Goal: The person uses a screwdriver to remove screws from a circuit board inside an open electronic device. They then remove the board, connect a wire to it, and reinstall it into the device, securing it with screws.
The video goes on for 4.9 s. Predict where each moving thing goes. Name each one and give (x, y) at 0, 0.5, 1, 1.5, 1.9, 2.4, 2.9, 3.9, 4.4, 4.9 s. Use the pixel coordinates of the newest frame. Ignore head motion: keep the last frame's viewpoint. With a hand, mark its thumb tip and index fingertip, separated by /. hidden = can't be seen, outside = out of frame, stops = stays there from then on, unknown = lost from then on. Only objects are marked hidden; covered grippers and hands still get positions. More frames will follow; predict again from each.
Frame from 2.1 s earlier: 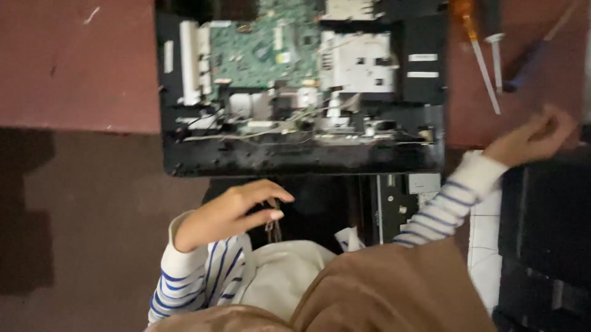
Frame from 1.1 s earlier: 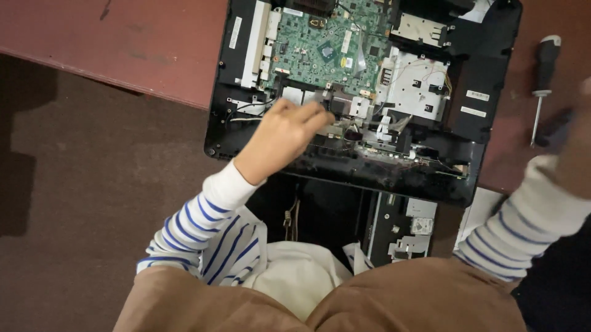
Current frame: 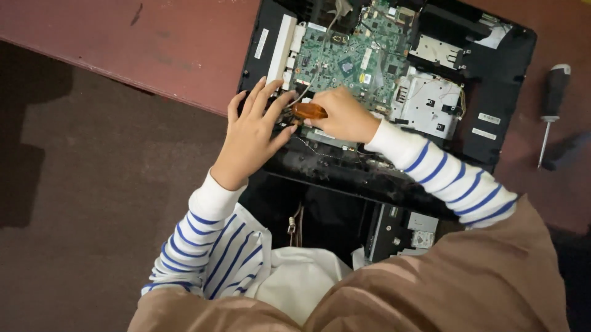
orange-handled screwdriver: (323, 112) (368, 117) (376, 139) (398, 162) (385, 141) (398, 144) (395, 148) (483, 142) (461, 132) (435, 151)
left hand: (295, 124)/(293, 93) (294, 131)/(288, 86) (331, 147)/(336, 131) (332, 150)/(336, 131) (332, 150)/(333, 133) (332, 149)/(333, 134) (333, 149)/(334, 134) (331, 149)/(336, 137) (331, 150)/(335, 138) (348, 144)/(353, 125)
right hand: (305, 119)/(315, 123) (345, 123)/(334, 116) (366, 147)/(357, 139) (381, 162)/(374, 150) (376, 144)/(360, 132) (392, 145)/(382, 146) (395, 149)/(384, 152) (487, 142)/(464, 129) (506, 146)/(472, 111) (460, 160)/(440, 164)

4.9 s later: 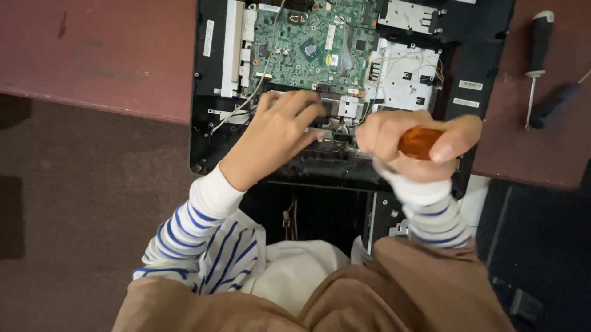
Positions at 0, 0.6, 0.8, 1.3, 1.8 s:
orange-handled screwdriver: (406, 143) (413, 113) (422, 136) (393, 118) (419, 140)
left hand: (321, 134)/(323, 113) (368, 131)/(372, 122) (373, 138)/(357, 140) (365, 131)/(351, 129) (372, 144)/(356, 139)
right hand: (432, 154)/(413, 157) (468, 93)/(422, 79) (397, 133)/(443, 98) (377, 138)/(422, 89) (396, 154)/(433, 99)

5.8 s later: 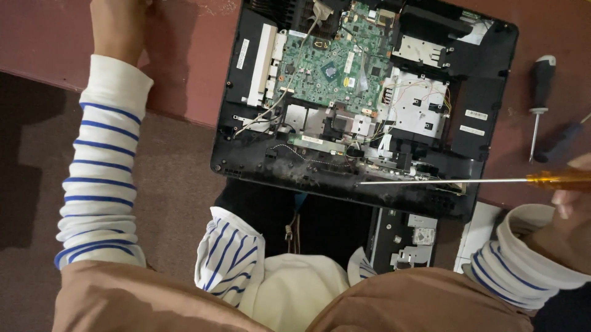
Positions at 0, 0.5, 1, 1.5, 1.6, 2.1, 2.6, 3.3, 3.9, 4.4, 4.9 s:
orange-handled screwdriver: hidden (516, 172) (517, 177) (492, 126) (455, 118) (369, 117) (360, 130) (372, 120) (364, 124) (357, 136) (351, 135)
left hand: (135, 1)/(136, 10) (148, 0)/(129, 12) (146, 2)/(129, 19) (141, 18)/(140, 19) (140, 18)/(142, 22) (141, 23)/(138, 44) (141, 22)/(136, 47) (144, 18)/(131, 48) (146, 20)/(136, 42) (158, 28)/(164, 28) (310, 153)/(316, 154)

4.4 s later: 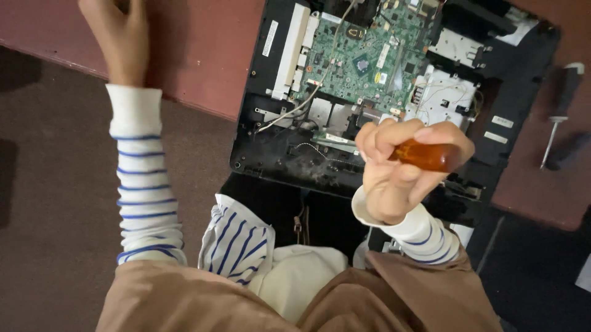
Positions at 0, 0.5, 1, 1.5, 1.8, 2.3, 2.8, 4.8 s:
orange-handled screwdriver: (402, 153) (385, 144) (362, 162) (412, 169) (386, 160) (379, 168) (376, 171) (498, 162)
left hand: outside (327, 153)/(333, 155) (338, 157)/(330, 156) (339, 155)/(322, 156) (345, 164)/(353, 139) (330, 159)/(341, 148) (332, 151)/(337, 148) outside
right hand: (413, 169)/(419, 144) (394, 172)/(380, 169) (362, 181)/(384, 153) (376, 221)/(343, 164) (437, 164)/(375, 168) (421, 171)/(377, 173) (360, 179)/(367, 155) (575, 206)/(559, 158)

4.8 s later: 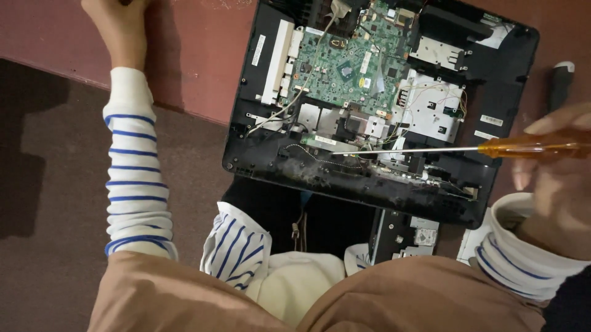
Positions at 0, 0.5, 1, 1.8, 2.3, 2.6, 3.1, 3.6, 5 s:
orange-handled screwdriver: (480, 148) (466, 148) (489, 156) (373, 131) (547, 120) outside outside outside (422, 144)
narrow green circuit board: (331, 144) (331, 144) (331, 144) (346, 125) (458, 106) (510, 131) (539, 155) (519, 165) (324, 141)
bundle of thin multicolored wires: (432, 96) (432, 96) (432, 96) (432, 96) (432, 96) (432, 96) (437, 161) (430, 155) (334, 256)
right hand: (557, 185)/(540, 140) (570, 157)/(547, 128) (579, 213)/(556, 154) (349, 142)/(351, 132) (449, 110)/(431, 105) (488, 136)/(480, 117) (510, 153)/(517, 152) (486, 157)/(511, 161) (339, 157)/(330, 138)

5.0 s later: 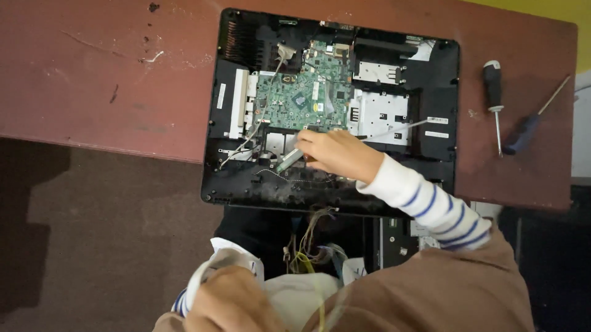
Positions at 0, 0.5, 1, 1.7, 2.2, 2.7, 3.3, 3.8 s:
orange-handled screwdriver: (365, 140) (486, 167) (523, 268) (381, 305) (421, 261) (511, 161) (476, 143) (476, 143)
narrow green circuit board: (294, 157) (397, 201) (498, 245) (381, 267) (386, 262) hidden hidden hidden
bundle of thin multicolored wires: (307, 254) (503, 91) (409, 125) hidden hidden (404, 123) (419, 120) hidden
left hand: (295, 303)/(291, 312) (466, 140)/(479, 116) (376, 166)/(377, 165) (406, 260)/(423, 248) (385, 264)/(401, 243) (336, 249)/(353, 237) (288, 244)/(302, 234) (332, 204)/(314, 174)
right hand: (310, 169)/(299, 154) (411, 146)/(424, 137) (478, 257)/(492, 262) (375, 270)/(382, 271) (395, 265)/(395, 268) (488, 161)/(514, 140) (467, 108)/(465, 106) unknown

